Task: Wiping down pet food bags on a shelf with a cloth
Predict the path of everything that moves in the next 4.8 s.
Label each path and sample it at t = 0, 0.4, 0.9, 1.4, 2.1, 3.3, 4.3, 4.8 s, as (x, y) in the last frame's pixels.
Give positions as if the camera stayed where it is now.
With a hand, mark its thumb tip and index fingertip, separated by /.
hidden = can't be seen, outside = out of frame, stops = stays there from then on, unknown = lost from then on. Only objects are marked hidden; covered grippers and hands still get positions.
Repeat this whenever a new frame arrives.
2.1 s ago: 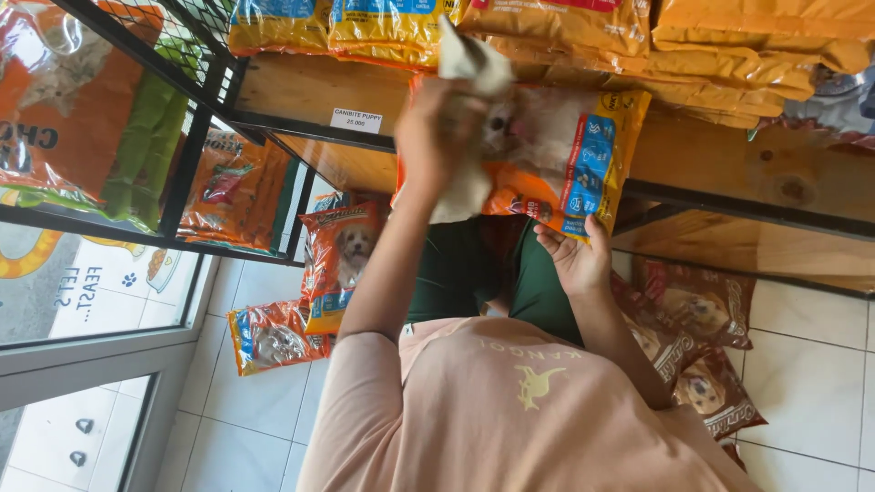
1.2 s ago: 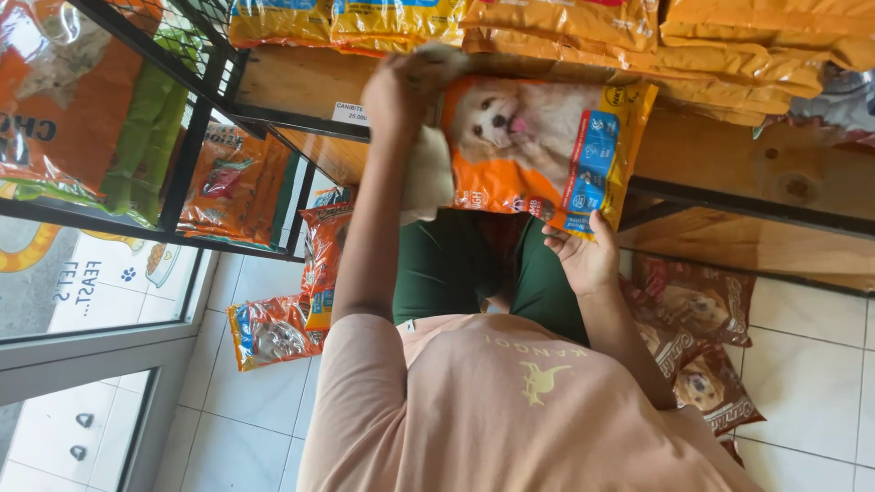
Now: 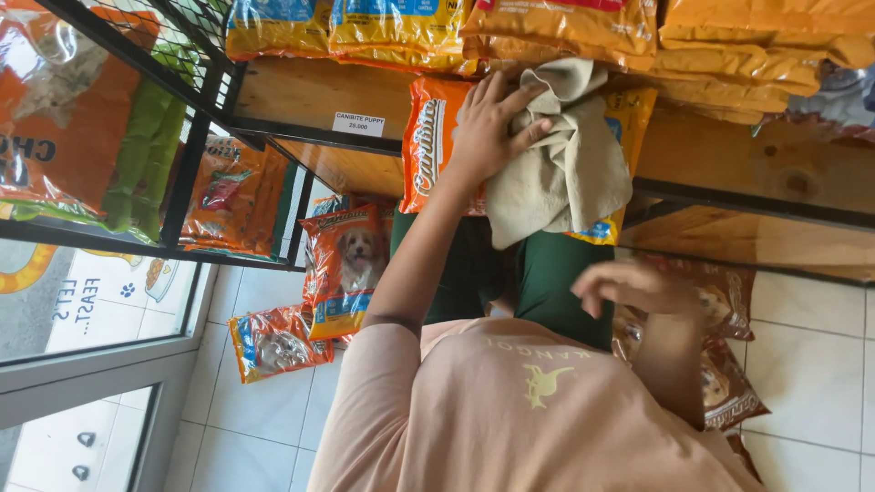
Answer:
beige cloth: (558, 157) (558, 156) (640, 149) (636, 102) (678, 104) (662, 125) stops
orange Canibite puppy food bag: (520, 150) (522, 149) (522, 151) (520, 150) (519, 143) (504, 164) (400, 235) (234, 133)
left hand: (554, 124)/(543, 86) (494, 85)/(493, 62) (506, 89)/(505, 76) (506, 84)/(505, 73) (504, 78)/(500, 70) (453, 261)/(431, 248) (383, 256)/(349, 193) (271, 140)/(237, 103)
right hand: (605, 294)/(580, 296) (504, 140)/(520, 78) (695, 121)/(712, 103) (633, 129)/(647, 109) (662, 122)/(697, 94) (588, 213)/(579, 206) (473, 235)/(458, 221) (325, 88)/(347, 80)

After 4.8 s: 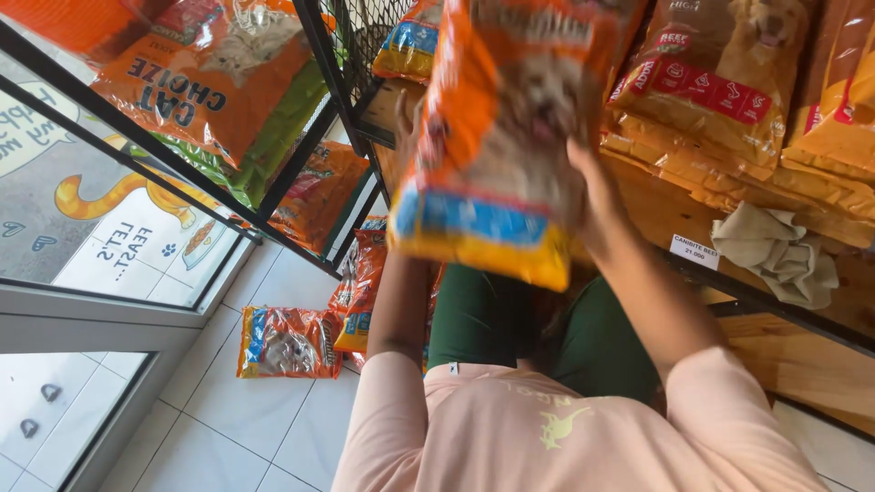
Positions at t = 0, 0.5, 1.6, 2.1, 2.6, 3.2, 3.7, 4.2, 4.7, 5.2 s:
orange Canibite puppy food bag: (503, 137) (452, 4) outside (454, 40) stops
orange Canibite puppy food bag: (366, 290) (366, 290) (366, 290) (366, 290) (366, 290) (391, 274) (394, 272) (387, 271) (402, 289) (523, 257)
left hand: (443, 151)/(431, 114) (448, 123)/(424, 88) (448, 125)/(431, 96) (445, 135)/(413, 89) (454, 139)/(426, 111) (385, 297)/(351, 313) (370, 290)/(358, 307) (385, 294)/(385, 288) (391, 324)/(398, 312) (520, 279)/(514, 292)
right hand: (567, 128)/(550, 127) outside (427, 63)/(425, 19) (479, 98)/(500, 41) (513, 172)/(518, 132) (543, 209)/(547, 181) (544, 205)/(546, 176) (540, 206)/(544, 175) (534, 216)/(535, 182) (648, 279)/(614, 246)

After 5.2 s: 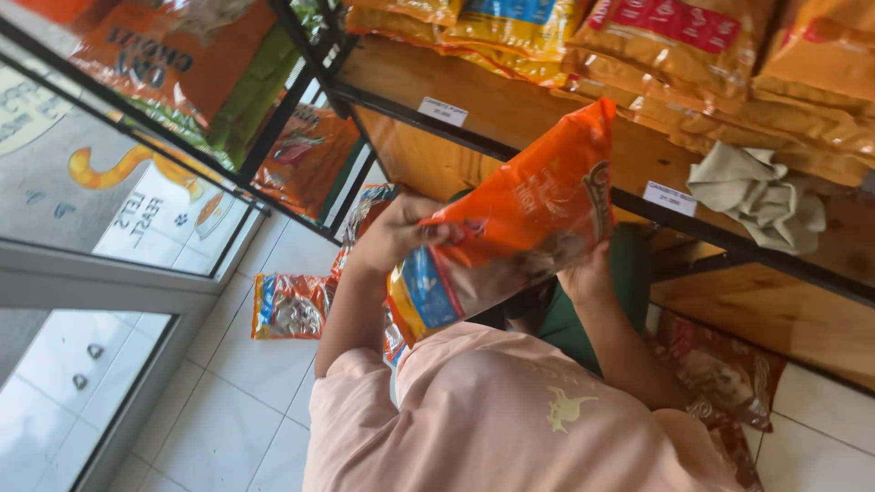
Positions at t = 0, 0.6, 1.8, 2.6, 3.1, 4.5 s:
beige cloth: (756, 195) (756, 195) (778, 206) (650, 209) (677, 193) (659, 169)
orange Canibite puppy food bag: (506, 225) (609, 155) (592, 160) (602, 157) (607, 154) (601, 161)
left hand: (449, 231)/(446, 245) (618, 157)/(587, 107) (623, 180)/(619, 131) (628, 177)/(628, 128) (630, 185)/(638, 132) (632, 184)/(630, 131)
right hand: (614, 238)/(582, 206) (671, 225)/(656, 210) (794, 205)/(798, 189) (607, 225)/(605, 182) (637, 203)/(640, 172) (643, 172)/(653, 154)

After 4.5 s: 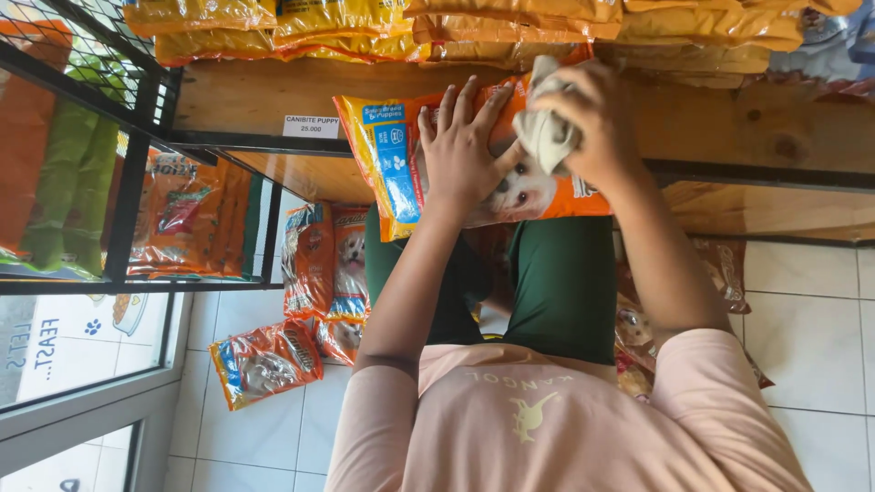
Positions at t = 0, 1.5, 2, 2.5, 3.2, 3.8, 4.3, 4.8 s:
beige cloth: (550, 120) (643, 171) (501, 190) (517, 186) (453, 142) (468, 141) (424, 158) (364, 168)
left hand: (530, 142)/(505, 85) (531, 147)/(503, 88) (495, 132)/(484, 89) (520, 205)/(504, 178) (434, 150)/(435, 136) (467, 173)/(459, 141) (413, 177)/(398, 167) (361, 200)/(336, 174)
right hand: (536, 125)/(536, 106) (642, 169)/(649, 173) (496, 132)/(505, 95) (484, 128)/(486, 94) (507, 126)/(497, 96) (500, 126)/(494, 104) (498, 132)/(490, 110) (492, 135)/(487, 113)

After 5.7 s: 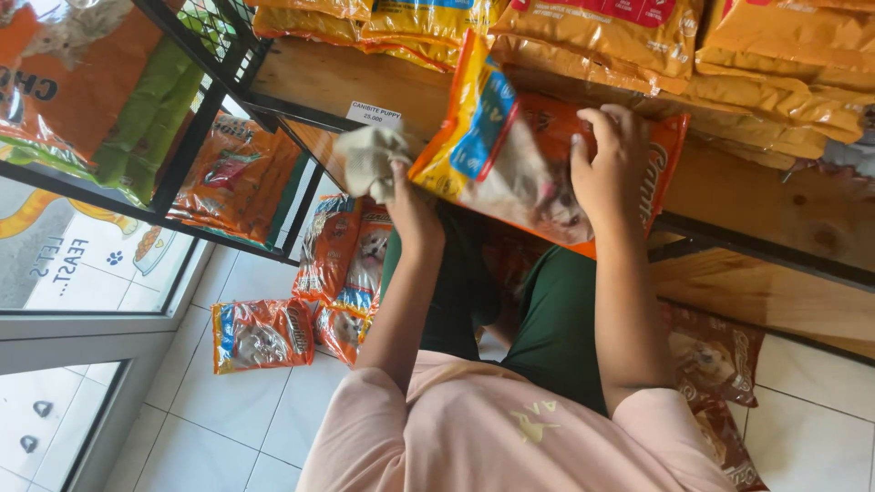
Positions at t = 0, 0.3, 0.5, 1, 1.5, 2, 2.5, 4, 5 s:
beige cloth: (372, 160) (406, 157) (530, 159) (482, 157) (438, 174) (391, 172) (400, 156) (419, 88) (431, 92)
left hand: (392, 157)/(394, 157) (425, 201)/(450, 168) (503, 186)/(490, 158) (469, 182)/(450, 154) (425, 194)/(420, 180) (399, 202)/(390, 178) (401, 179)/(397, 157) (413, 111)/(402, 102) (430, 135)/(412, 110)

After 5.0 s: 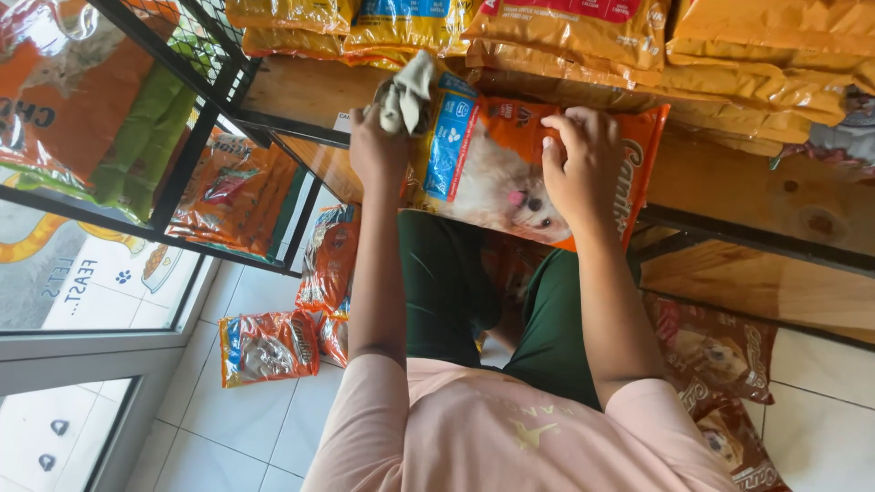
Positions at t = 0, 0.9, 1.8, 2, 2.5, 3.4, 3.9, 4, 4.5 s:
beige cloth: (407, 96) (367, 144) (631, 126) (663, 136) (502, 138) (658, 181) (575, 191) (578, 193) (669, 193)
orange Canibite puppy food bag: (536, 161) (532, 158) (519, 156) (515, 153) (521, 145) (514, 154) (515, 146) (512, 144) (512, 159)
left hand: (409, 138)/(390, 115) (376, 188)/(367, 184) (496, 119)/(501, 77) (492, 114)/(487, 82) (488, 115)/(480, 84) (478, 103)/(473, 80) (476, 103)/(472, 81) (476, 104)/(471, 82) (476, 111)/(472, 88)
right hand: (548, 142)/(544, 124) (550, 143)/(545, 124) (535, 158)/(539, 102) (535, 152)/(540, 104) (498, 147)/(506, 122) (651, 174)/(650, 159) (548, 210)/(559, 211) (558, 204)/(573, 206) (665, 222)/(668, 205)

